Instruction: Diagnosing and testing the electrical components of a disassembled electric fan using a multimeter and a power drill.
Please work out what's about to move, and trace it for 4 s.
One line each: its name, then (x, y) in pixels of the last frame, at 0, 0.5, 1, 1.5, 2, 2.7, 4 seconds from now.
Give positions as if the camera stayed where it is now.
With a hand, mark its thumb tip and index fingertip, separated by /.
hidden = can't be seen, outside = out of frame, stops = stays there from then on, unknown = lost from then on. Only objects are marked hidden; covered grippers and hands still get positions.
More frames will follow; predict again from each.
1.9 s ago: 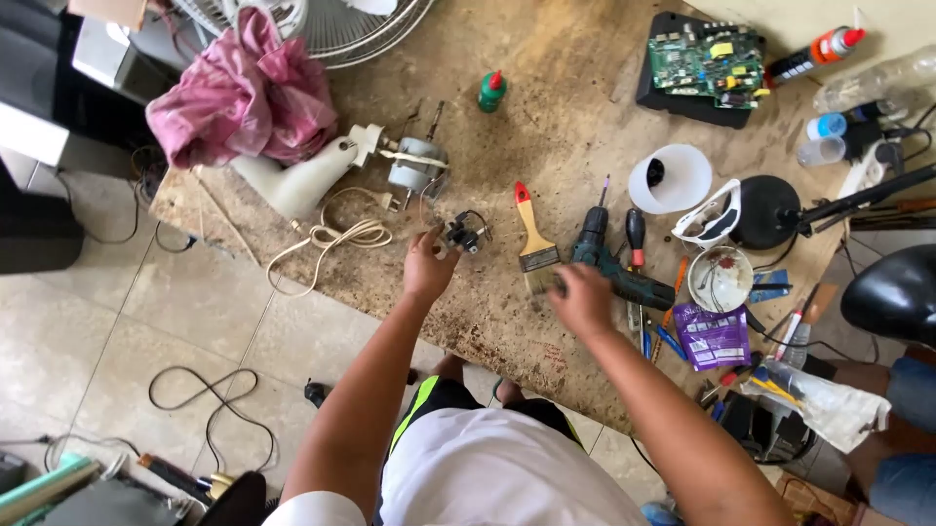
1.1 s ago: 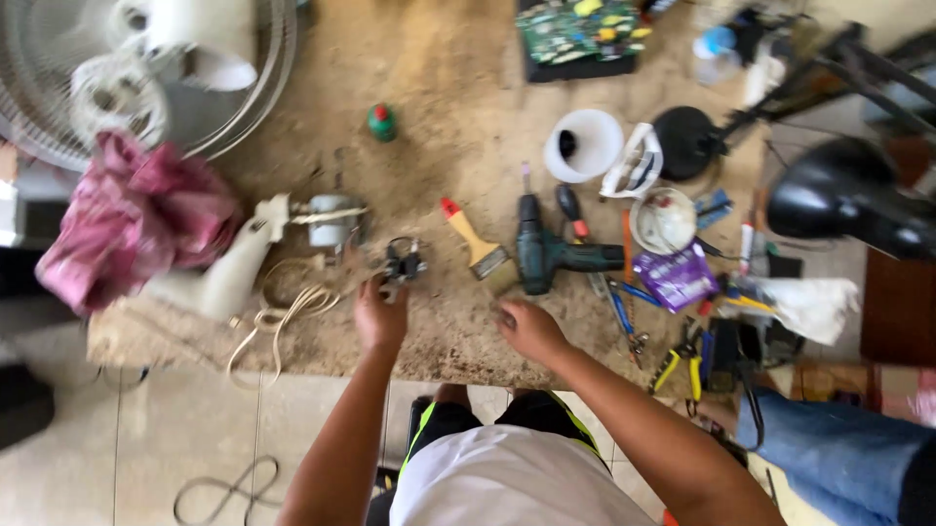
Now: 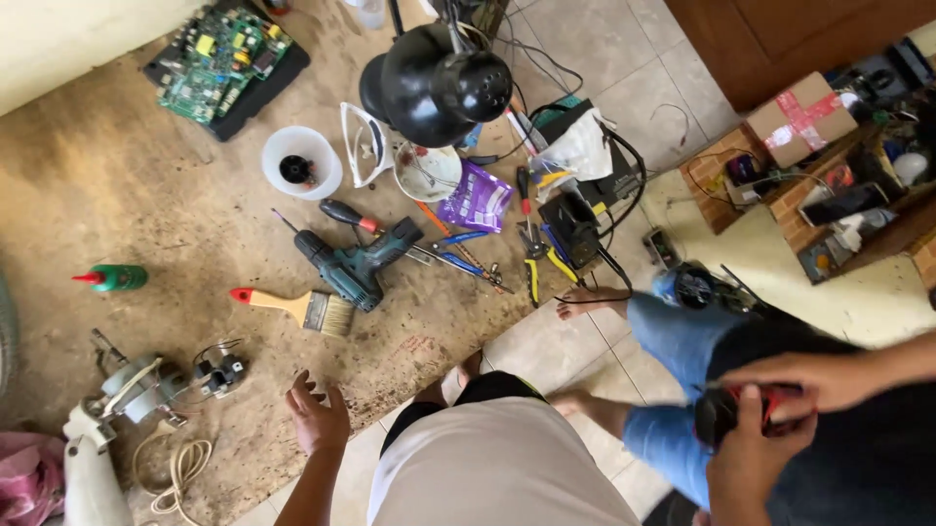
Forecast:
black digital multimeter: (739, 413) (668, 392) (462, 347) (339, 426) (288, 459) (251, 419) (306, 490)
left hand: (330, 388)/(309, 375) (352, 377)/(331, 363) (446, 367)/(436, 344) (355, 448)/(321, 423) (301, 506)/(217, 467) (243, 467)/(205, 441) (286, 491)/(288, 464)
right hand: (755, 393)/(811, 407) (670, 373)/(653, 376) (447, 367)/(455, 295) (324, 435)/(313, 393) (293, 459)/(273, 409) (270, 392)/(273, 375) (438, 479)/(431, 429)

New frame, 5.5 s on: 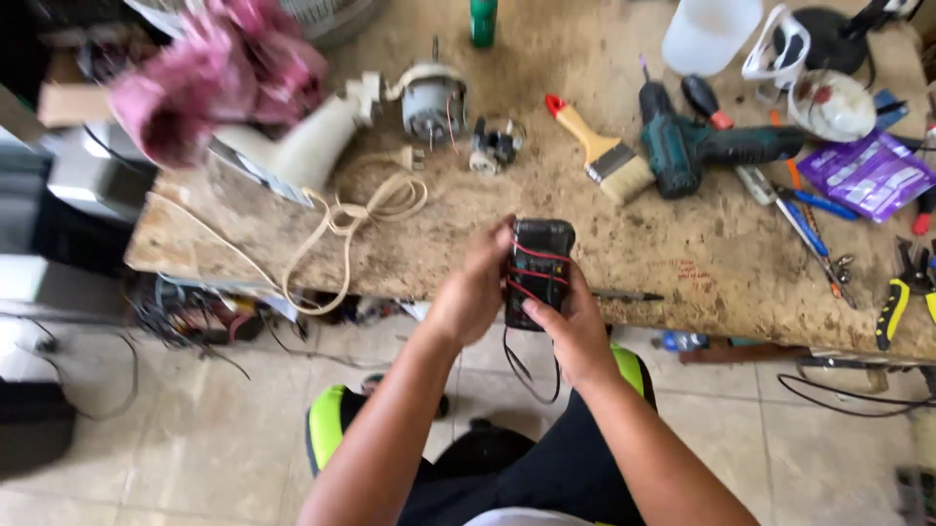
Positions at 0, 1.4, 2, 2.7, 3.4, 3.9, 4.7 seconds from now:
black digital multimeter: (538, 273) (495, 343) (498, 330) (509, 351) (507, 334) (538, 297) (504, 329)
left hand: (508, 226)/(512, 209) (487, 325)/(489, 313) (506, 343)/(495, 300) (525, 379)/(515, 314) (502, 337)/(499, 318) (537, 429)/(524, 359) (466, 332)/(475, 297)
right hand: (525, 305)/(548, 255) (612, 315)/(582, 318) (530, 320)/(517, 305) (519, 327)/(510, 280) (518, 311)/(504, 299) (553, 273)/(534, 256) (539, 368)/(498, 317)

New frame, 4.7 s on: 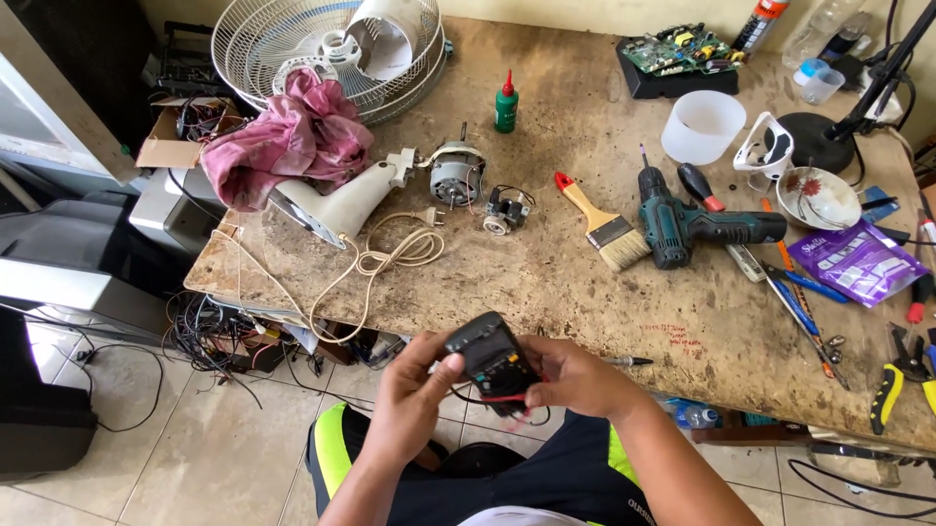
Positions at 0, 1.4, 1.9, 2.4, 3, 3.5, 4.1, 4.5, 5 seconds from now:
black digital multimeter: (494, 364) (321, 236) (328, 239) (332, 242) (577, 183) (588, 185) (596, 182) (590, 186) (600, 194)
test probe with red lead: hidden (732, 416) hidden hidden (621, 203) (614, 221) (621, 207) (623, 208) hidden
test probe with black lead: (626, 361) (626, 361) hidden hidden hidden (623, 190) (642, 185) (643, 189) hidden
left hand: (459, 361)/(472, 333) (270, 258)/(275, 228) unknown
right hand: (522, 401)/(492, 354) (706, 431)/(695, 423) unknown

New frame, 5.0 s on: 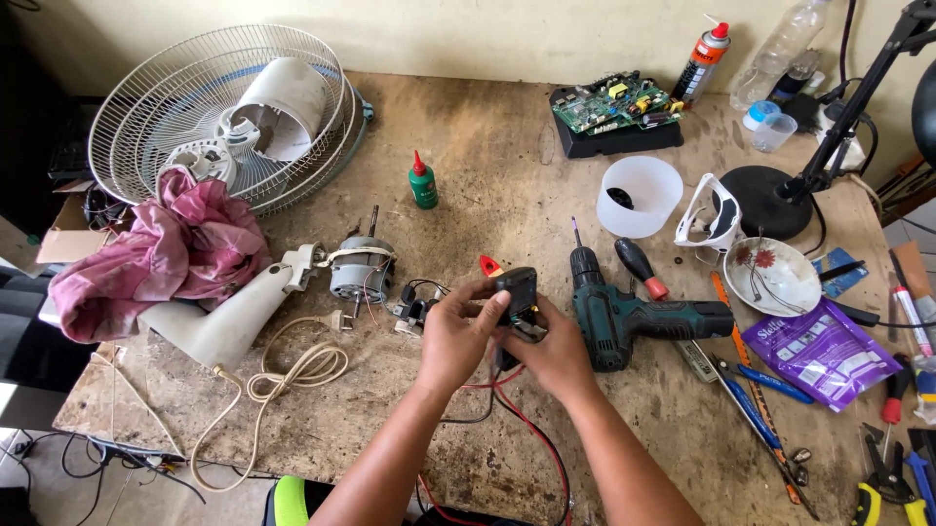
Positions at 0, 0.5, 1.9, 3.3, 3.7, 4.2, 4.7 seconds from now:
black digital multimeter: (516, 304) (523, 313) (519, 302) (503, 267) (500, 267) stops
paintbrush with red-tipped wooden handle: (493, 269) (493, 269) (493, 269) (834, 411) (826, 445) stops
test probe with red lead: hidden hidden hidden (817, 405) (697, 373) (480, 348) (510, 322)
test probe with black lead: hidden hidden hidden (830, 420) (704, 383) (479, 339) (325, 357)
left hand: (502, 297)/(497, 283) (503, 337)/(487, 308) (459, 269)/(487, 290) (503, 206)/(509, 238) (483, 216)/(462, 228) (460, 358)/(462, 327) (367, 338)/(359, 332)
right hand: (495, 329)/(513, 298) (523, 304)/(520, 324) (493, 332)/(516, 301) (819, 431)/(840, 424) (684, 370)/(682, 358) (452, 342)/(442, 320) (497, 307)/(484, 289)

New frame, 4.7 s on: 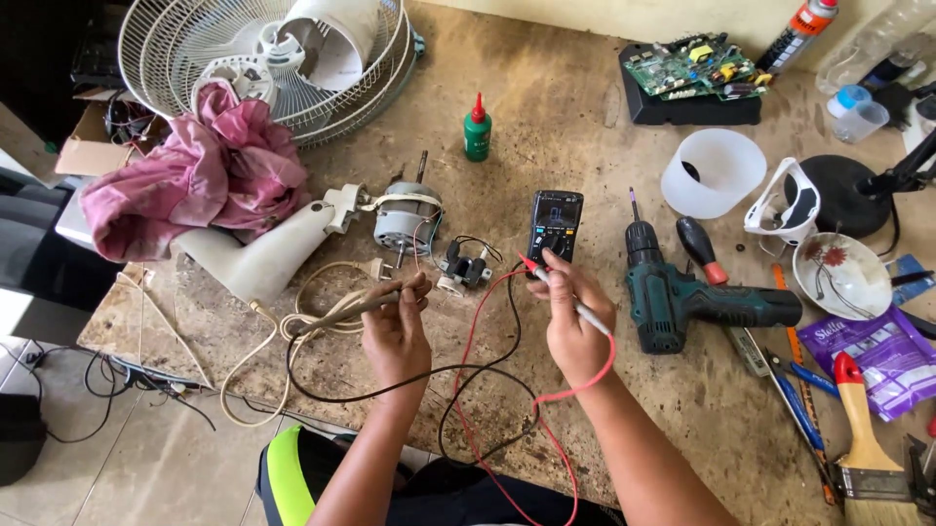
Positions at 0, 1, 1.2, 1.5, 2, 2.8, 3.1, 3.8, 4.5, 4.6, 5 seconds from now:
test probe with red lead: (567, 294) (541, 281) (610, 245) (593, 246) (591, 242) (592, 245) (593, 244) (582, 248) (580, 255) (578, 256) (583, 263)
test probe with black lead: (358, 307) (404, 314) (413, 320) (418, 326) (419, 326) (419, 325) (421, 326) (422, 330) (425, 331) (430, 332) (561, 270)
left hand: (408, 293)/(400, 286) (443, 307)/(444, 304) (448, 307)/(449, 300) (453, 310)/(448, 304) (457, 308)/(449, 303) (456, 308)/(451, 304) (457, 308)/(451, 303) (458, 309)/(455, 303) (460, 310)/(455, 304) (464, 308)/(462, 304) (544, 291)/(530, 278)
right hand: (556, 277)/(542, 256) (524, 258)/(518, 246) (584, 234)/(598, 230) (582, 230)/(589, 229) (579, 230)/(585, 229) (580, 231)/(584, 231) (579, 229)/(585, 228) (548, 277)/(575, 246) (560, 270)/(574, 251) (560, 268)/(571, 253) (565, 268)/(566, 251)

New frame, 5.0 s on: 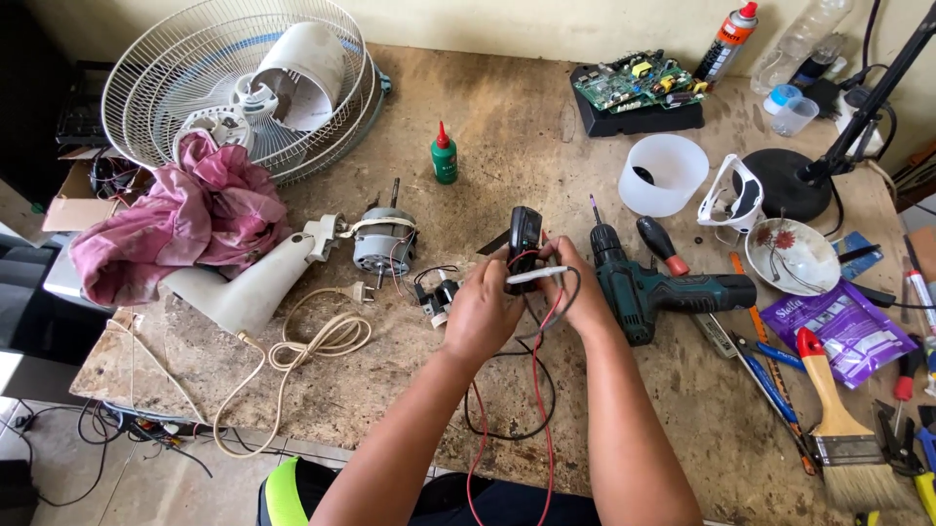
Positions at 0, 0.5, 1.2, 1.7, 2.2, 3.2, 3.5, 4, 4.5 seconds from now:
test probe with red lead: (553, 266) (558, 251) (561, 256) (536, 288) (523, 287) (567, 255) (570, 253) (558, 292) (492, 299)
test probe with black lead: (532, 275) (525, 264) (459, 206) (453, 189) (456, 188) (477, 178) (479, 178) (394, 225) (405, 272)
left hand: (519, 296)/(504, 284) (506, 296)/(496, 284) (521, 199)/(498, 223) (517, 203)/(490, 218) (523, 196)/(496, 213) (541, 190)/(519, 218) (537, 193)/(516, 218) (412, 211)/(436, 218) (429, 266)/(433, 265)
right hand: (537, 272)/(536, 257) (542, 274)/(548, 253) (555, 256)/(552, 257) (532, 296)/(529, 280) (519, 292)/(516, 282) (539, 245)/(560, 243) (540, 244)/(561, 243) (541, 266)/(536, 248) (465, 280)/(458, 274)

